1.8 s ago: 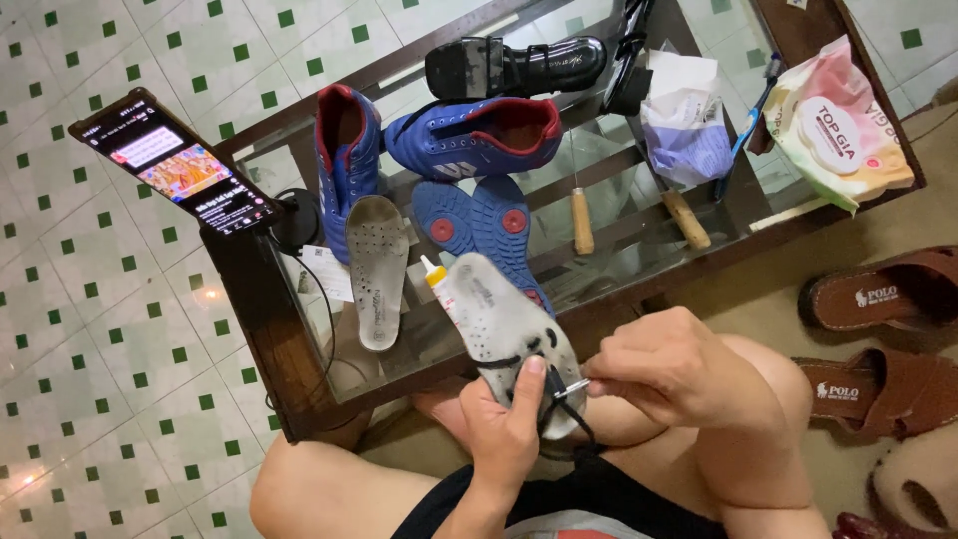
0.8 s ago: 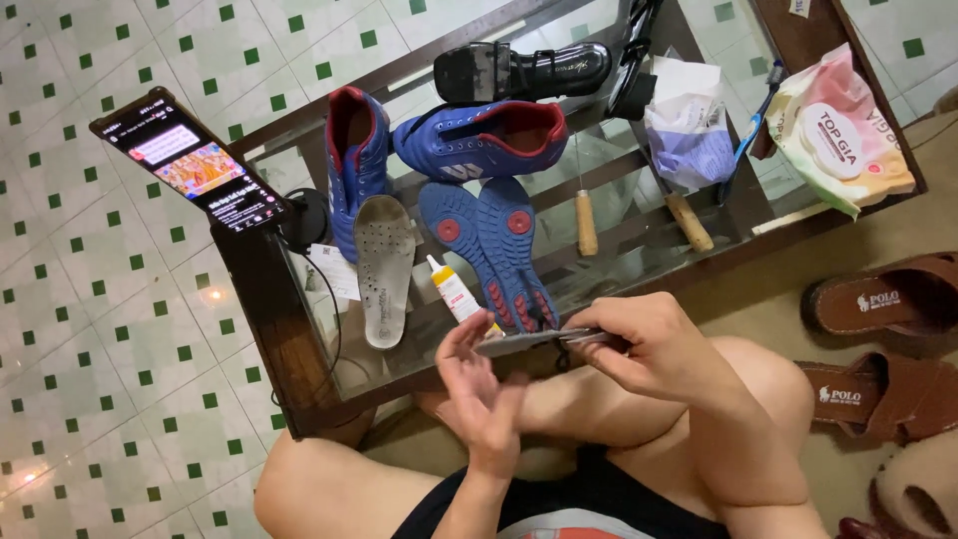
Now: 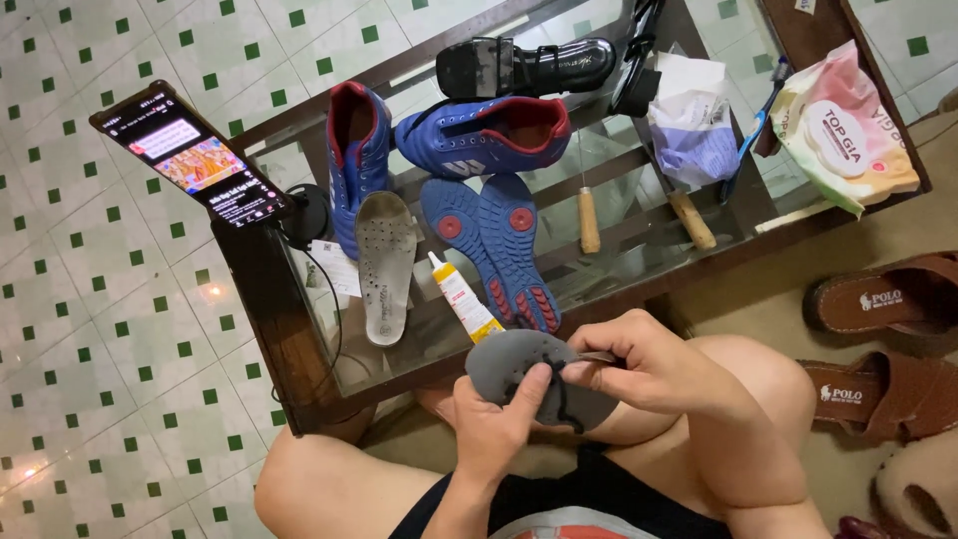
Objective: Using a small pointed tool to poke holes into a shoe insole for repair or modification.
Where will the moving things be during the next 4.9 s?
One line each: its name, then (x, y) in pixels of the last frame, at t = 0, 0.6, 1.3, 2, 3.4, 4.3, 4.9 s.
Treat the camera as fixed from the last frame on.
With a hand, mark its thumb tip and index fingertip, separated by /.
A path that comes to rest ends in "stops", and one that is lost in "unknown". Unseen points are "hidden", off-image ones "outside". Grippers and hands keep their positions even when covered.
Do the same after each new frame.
grey insole threaded with black lace: (536, 379) (536, 413) (539, 400) (541, 329) (480, 329) (490, 355) (478, 359)
small pointed metal tool: (593, 358) (602, 377) (580, 345) (611, 345) (591, 354) (556, 349) (569, 349)
left hand: (540, 375)/(538, 353) (537, 393)/(543, 378) (523, 381)/(530, 371) (497, 382)/(473, 344) (522, 358)/(498, 338) (523, 366)/(464, 339) (529, 376)/(450, 354)
right hand: (576, 378)/(579, 385) (569, 390)/(557, 372) (598, 365)/(575, 330) (580, 354)/(591, 363) (595, 372)/(595, 348) (602, 364)/(576, 336) (581, 357)/(593, 349)

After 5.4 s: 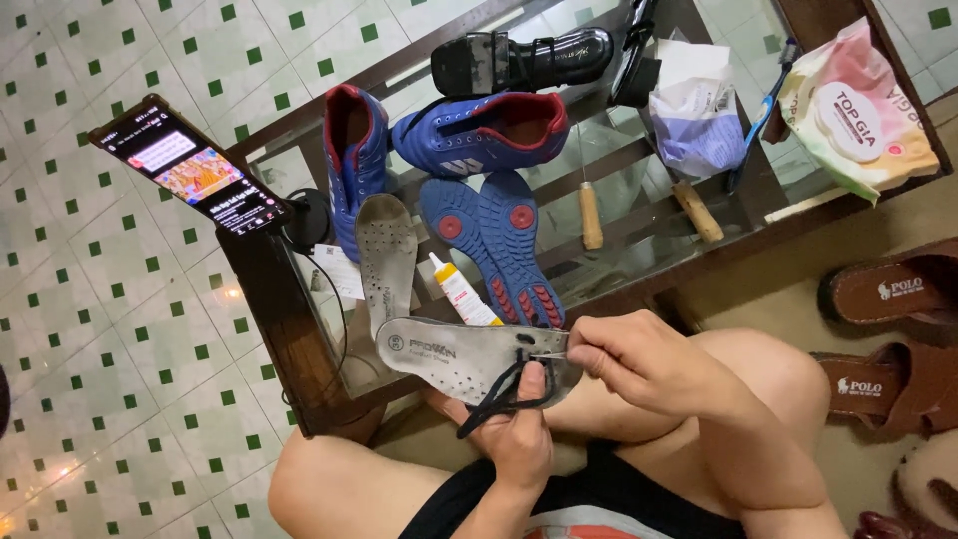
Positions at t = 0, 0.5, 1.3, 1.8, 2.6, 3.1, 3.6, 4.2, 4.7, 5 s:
small pointed metal tool: (551, 355) (547, 357) (556, 368) (598, 359) (569, 350) (559, 357) (568, 365) (567, 350) stops
left hand: (531, 377)/(446, 360) (532, 374)/(449, 351) (519, 370)/(484, 357) (521, 377)/(468, 355) (525, 375)/(497, 364) (526, 375)/(471, 364) (522, 372)/(457, 359) (525, 373)/(480, 363) (530, 375)/(466, 363) (528, 373)/(464, 362)
right hand: (582, 359)/(591, 371) (574, 357)/(577, 368) (585, 353)/(577, 353) (619, 367)/(604, 359) (586, 363)/(592, 354) (579, 352)/(591, 363) (585, 373)/(590, 368) (594, 361)/(592, 355) (581, 365)/(591, 359) (577, 349)/(593, 361)

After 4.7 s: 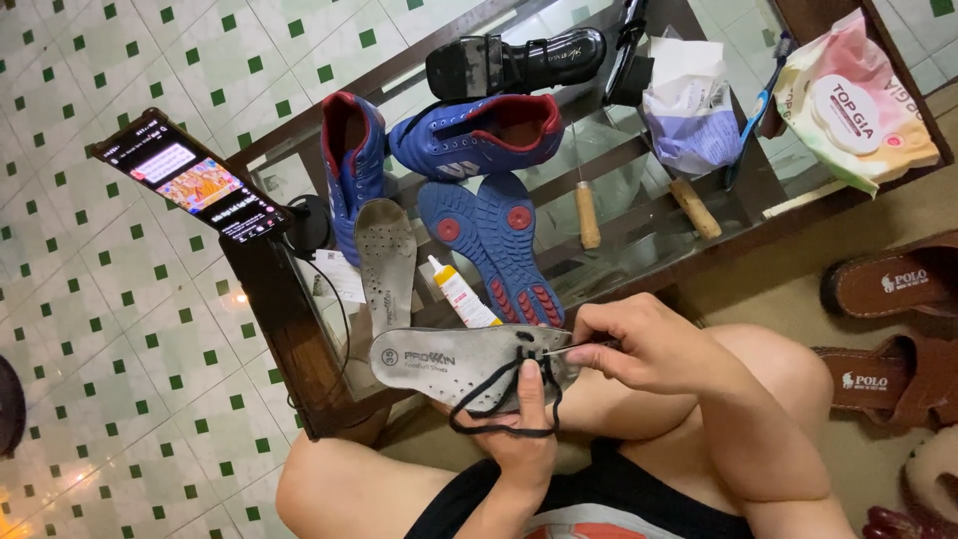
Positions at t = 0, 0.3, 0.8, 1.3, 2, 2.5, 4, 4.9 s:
left hand: (527, 373)/(464, 363) (526, 372)/(462, 362) (521, 373)/(480, 363) (519, 361)/(451, 345) (509, 357)/(444, 339) (515, 359)/(455, 338) (516, 359)/(439, 333) (528, 357)/(447, 338)
right hand: (577, 363)/(588, 357) (572, 347)/(590, 359) (570, 354)/(582, 350) (566, 359)/(573, 354) (576, 361)/(575, 352) (569, 358)/(572, 352) (590, 369)/(595, 376) (584, 366)/(587, 363)

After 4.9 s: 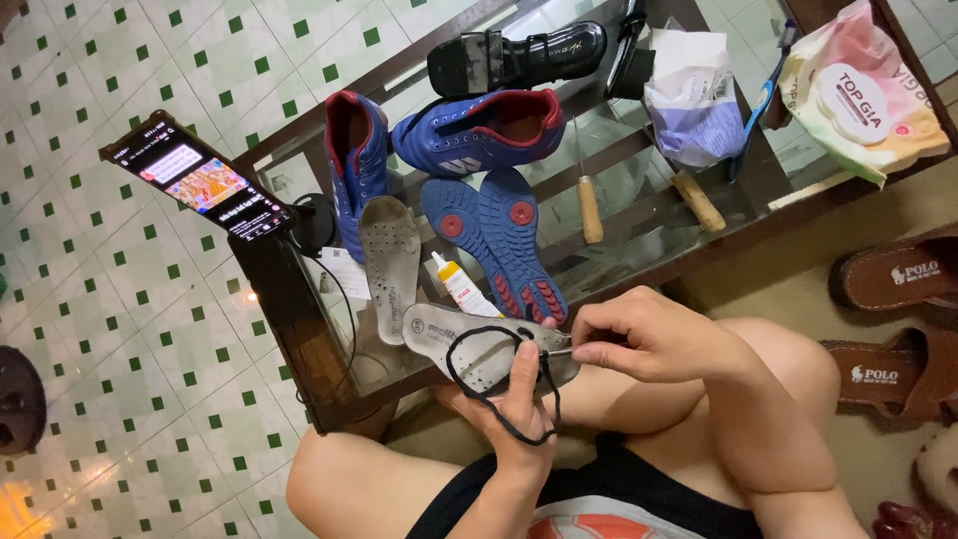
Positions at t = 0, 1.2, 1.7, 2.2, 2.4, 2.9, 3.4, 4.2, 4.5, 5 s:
grey insole threaded with black lace: (491, 349) (491, 374) (470, 374) (451, 375) (443, 375) (436, 392) (400, 410) (352, 448) (350, 446) (370, 419)
small pointed metal tool: (560, 352) outside (908, 433) (868, 447) hidden hidden hidden (426, 471) (416, 474) (413, 465)
left hand: (528, 353)/(449, 335) (490, 357)/(501, 353) unknown
right hand: (584, 361)/(587, 358) outside/(957, 430) outside/(956, 530) (890, 481)/(899, 469) (897, 471)/(914, 450) outside (421, 381)/(446, 361) (461, 493)/(441, 474) (447, 490)/(441, 487) (442, 478)/(433, 474)

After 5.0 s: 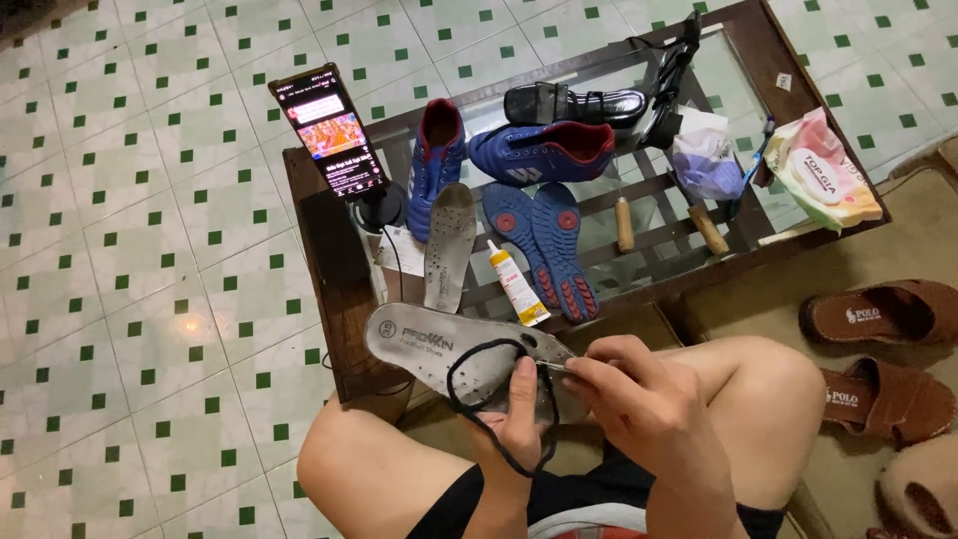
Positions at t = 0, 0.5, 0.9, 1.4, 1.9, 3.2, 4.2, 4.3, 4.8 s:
grey insole threaded with black lace: (476, 356) (496, 361) (488, 359) (492, 359) (490, 350) (555, 370) (555, 356) (553, 353) (557, 361)
small pointed metal tool: (552, 365) (562, 372) (560, 369) (565, 370) (567, 367) (627, 323) (553, 353) (552, 353) (560, 367)
left hand: (524, 371)/(525, 362) (524, 371)/(523, 344) (524, 373)/(528, 354) (524, 371)/(525, 345) (525, 363)/(521, 327) (536, 367)/(540, 353) (541, 370)/(545, 351) (542, 369)/(547, 353) (544, 376)/(555, 367)
right hand: (576, 379)/(578, 366) (579, 380)/(590, 391) (580, 375)/(581, 381) (580, 378)/(590, 373) (581, 376)/(595, 375) (648, 339)/(643, 316) (577, 369)/(571, 345) (576, 370)/(571, 344) (581, 389)/(574, 369)

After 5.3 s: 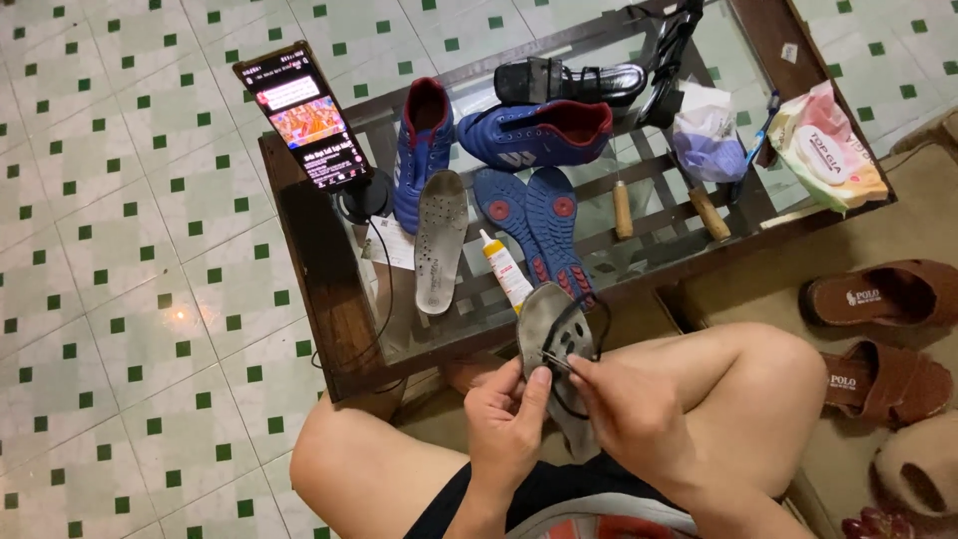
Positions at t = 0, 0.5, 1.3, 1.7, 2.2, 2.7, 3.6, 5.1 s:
right hand: (585, 389)/(575, 361) (587, 386)/(571, 364) (578, 395)/(572, 373) (580, 394)/(568, 377) (581, 397)/(569, 375) (581, 397)/(569, 377) (590, 399)/(576, 383) (591, 399)/(578, 380)

